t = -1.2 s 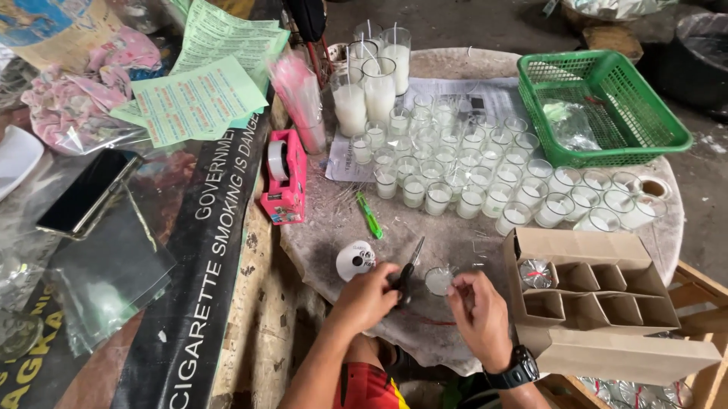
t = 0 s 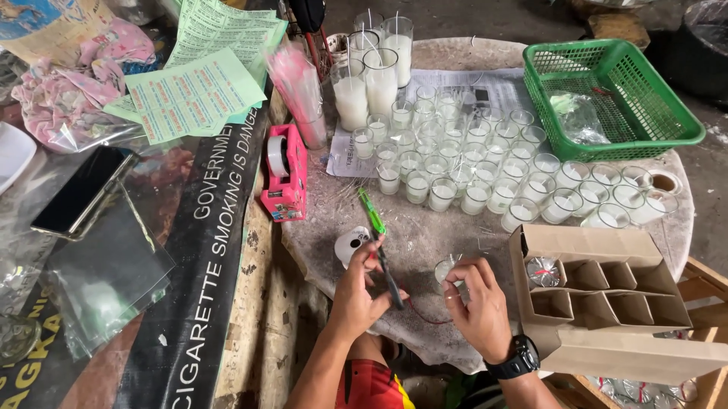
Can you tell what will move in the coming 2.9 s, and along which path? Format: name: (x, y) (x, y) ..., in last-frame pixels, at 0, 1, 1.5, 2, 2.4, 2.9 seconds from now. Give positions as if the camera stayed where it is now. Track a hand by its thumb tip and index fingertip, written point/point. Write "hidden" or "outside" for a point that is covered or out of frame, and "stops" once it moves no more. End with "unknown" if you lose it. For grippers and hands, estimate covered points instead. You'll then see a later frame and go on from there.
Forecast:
black-handled scissors: (387, 276) (403, 314) (436, 333) (435, 322) (399, 316) (377, 321)
thin red ribbon: (428, 319) (434, 326) (420, 318) (453, 319) (433, 322) (423, 299)
left hand: (407, 297)/(376, 248) (415, 350)/(414, 314) (426, 362)/(439, 352) (434, 349)/(437, 336) (399, 360)/(393, 333) (348, 331)/(357, 323)
right hand: (451, 285)/(451, 283) (438, 283)/(431, 278) (491, 289)/(468, 292) (497, 298)/(478, 306) (465, 301)/(475, 274) (440, 315)/(443, 310)

